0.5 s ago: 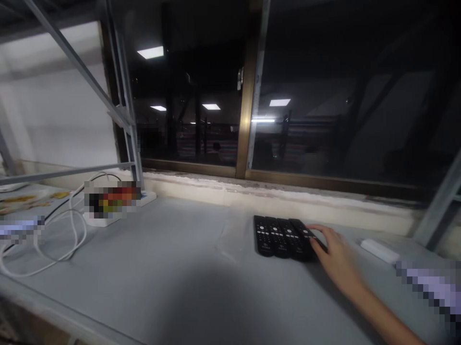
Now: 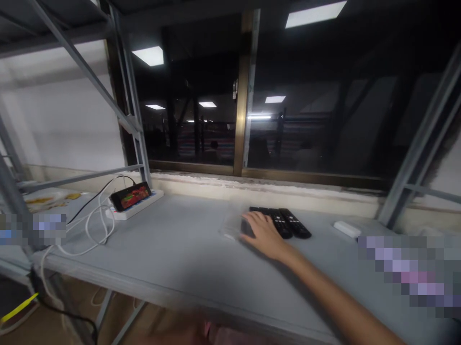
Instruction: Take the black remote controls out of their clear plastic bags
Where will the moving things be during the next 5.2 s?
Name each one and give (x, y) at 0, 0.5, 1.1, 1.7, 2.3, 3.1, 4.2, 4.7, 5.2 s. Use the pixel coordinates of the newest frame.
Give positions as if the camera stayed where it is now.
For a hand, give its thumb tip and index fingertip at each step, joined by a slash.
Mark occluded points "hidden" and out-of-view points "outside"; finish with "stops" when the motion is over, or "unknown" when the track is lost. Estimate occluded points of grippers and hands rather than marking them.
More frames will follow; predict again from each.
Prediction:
clear plastic bag: (233, 222) (229, 214) (230, 214) (230, 207) (239, 198) (235, 203) (228, 204) (224, 206) (226, 207)
left hand: outside (219, 191)/(224, 199) (217, 194)/(222, 199) (219, 193)/(223, 200) (227, 187)/(235, 191) (230, 189)/(242, 194) (221, 192)/(231, 192) (218, 189)/(228, 190) (221, 192)/(227, 192)
right hand: (244, 231)/(240, 216) (237, 225)/(237, 226) (236, 223)/(238, 224) (239, 205)/(238, 204) (248, 202)/(246, 205) (243, 212)/(238, 200) (242, 218)/(239, 200) (298, 224)/(300, 225) (300, 229)/(308, 229)

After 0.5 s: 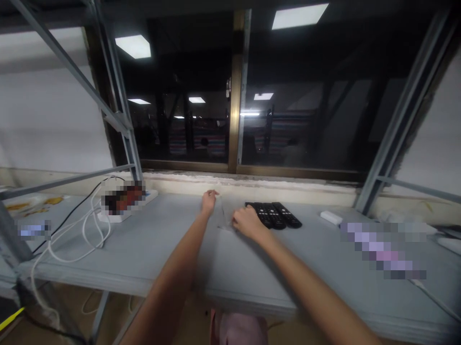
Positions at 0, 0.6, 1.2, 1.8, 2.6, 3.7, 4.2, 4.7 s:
clear plastic bag: (226, 211) (227, 211) (227, 204) (235, 195) (232, 200) (225, 202) (221, 203) (223, 205)
left hand: (216, 189)/(221, 196) (213, 192)/(219, 197) (215, 191)/(220, 198) (223, 185)/(231, 188) (226, 187)/(238, 191) (217, 190)/(227, 189) (215, 187)/(224, 188) (217, 190)/(223, 190)
right hand: (235, 221)/(235, 222) (234, 219)/(236, 219) (236, 201)/(235, 200) (245, 199)/(243, 201) (240, 208)/(235, 197) (240, 213)/(236, 197) (290, 216)/(291, 217) (292, 220)/(298, 220)

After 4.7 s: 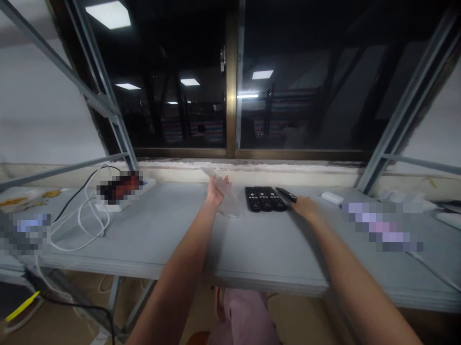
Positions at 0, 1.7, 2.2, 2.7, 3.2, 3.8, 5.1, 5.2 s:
black remote control: (288, 196) (248, 198) (245, 192) (241, 186) (253, 178) (256, 181) (186, 193) (186, 193)
clear plastic bag: (222, 190) (210, 183) (219, 176) (235, 178) (253, 179) (257, 185) (184, 198) (184, 198)
left hand: (216, 175)/(222, 175) (212, 177)/(215, 174) (229, 173)/(231, 174) (238, 171)/(243, 173) (259, 182)/(262, 184) (259, 183)/(261, 185) unknown
right hand: (291, 202)/(298, 202) (254, 206)/(252, 197) (252, 205)/(250, 187) (251, 204)/(251, 183) (258, 192)/(257, 186) (264, 188)/(263, 193) (231, 213)/(227, 207) (231, 210)/(228, 209)

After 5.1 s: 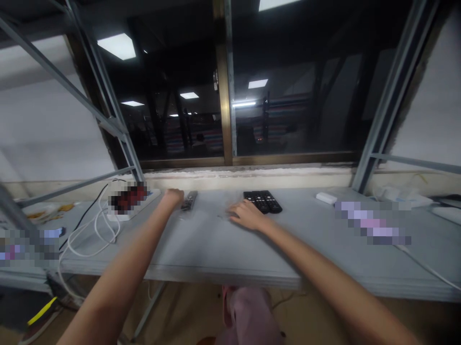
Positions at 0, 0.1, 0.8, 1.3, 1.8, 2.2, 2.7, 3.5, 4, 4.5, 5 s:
black remote control: (272, 201) (272, 201) (272, 201) (272, 201) (272, 201) (272, 201) (272, 201) (270, 198) (269, 197) (261, 186) (233, 194)
clear plastic bag: (227, 210) (227, 210) (232, 188) (227, 189) (222, 188) (227, 189) (227, 188) (213, 187) (213, 190) (210, 191) (206, 191)
right hand: (230, 218)/(226, 212) (230, 215)/(228, 214) (245, 190)/(243, 191) (236, 200)/(236, 193) (239, 201)/(236, 187) (238, 205)/(232, 188) (242, 204)/(235, 186) (258, 193)/(260, 184) (270, 201)/(274, 198) (262, 188)/(263, 192) (241, 202)/(238, 191)

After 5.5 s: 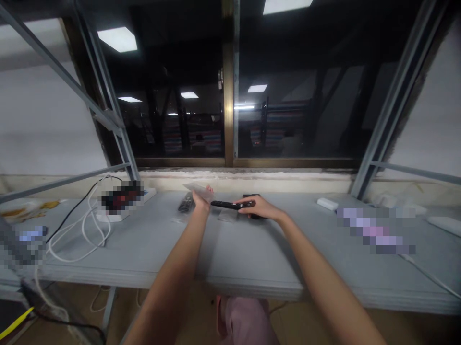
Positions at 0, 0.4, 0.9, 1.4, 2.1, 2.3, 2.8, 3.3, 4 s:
black remote control: (232, 205) (228, 201) (228, 201) (227, 197) (235, 187) (237, 186) (235, 190) (198, 196) (193, 202)
clear plastic bag: (200, 193) (206, 184) (212, 184) (222, 194) (235, 190) (238, 190) (236, 193) (198, 200) (191, 205)
left hand: (193, 190)/(205, 183) (205, 185)/(219, 181) (211, 182)/(224, 180) (213, 185)/(226, 183) (234, 185)/(244, 188) (239, 187)/(243, 190) (238, 196)/(237, 195) (205, 199)/(200, 192) (222, 193)/(221, 196)
right hand: (239, 212)/(233, 204) (231, 209)/(230, 199) (228, 223)/(224, 193) (232, 210)/(229, 197) (242, 198)/(240, 194) (244, 197)/(241, 193) (241, 199)/(240, 194) (227, 223)/(223, 215) (240, 212)/(238, 212)

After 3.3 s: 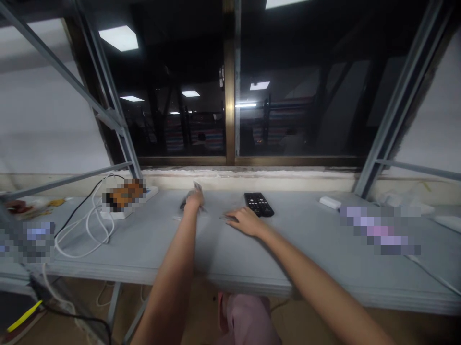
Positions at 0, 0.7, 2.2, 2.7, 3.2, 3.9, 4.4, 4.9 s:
black remote control: (264, 204) (264, 204) (264, 204) (260, 200) (265, 202) (240, 189) (238, 200) (235, 202)
clear plastic bag: (200, 198) (192, 204) stops
clear plastic bag: (228, 211) (232, 204) (228, 190) (211, 189) (212, 189) (212, 190) (204, 190) (203, 190)
left hand: (206, 198)/(201, 191) (223, 191)/(222, 195) (222, 181)/(232, 185) (216, 183)/(219, 186) (216, 185)/(220, 186) (211, 184)/(217, 185) (205, 184)/(210, 182) (206, 184)/(212, 182)
right hand: (228, 221)/(224, 213) (241, 211)/(239, 211) (240, 204)/(237, 191) (260, 204)/(260, 202) (262, 205)/(263, 203) (247, 199)/(241, 186) (246, 208)/(237, 198) (242, 211)/(235, 200)

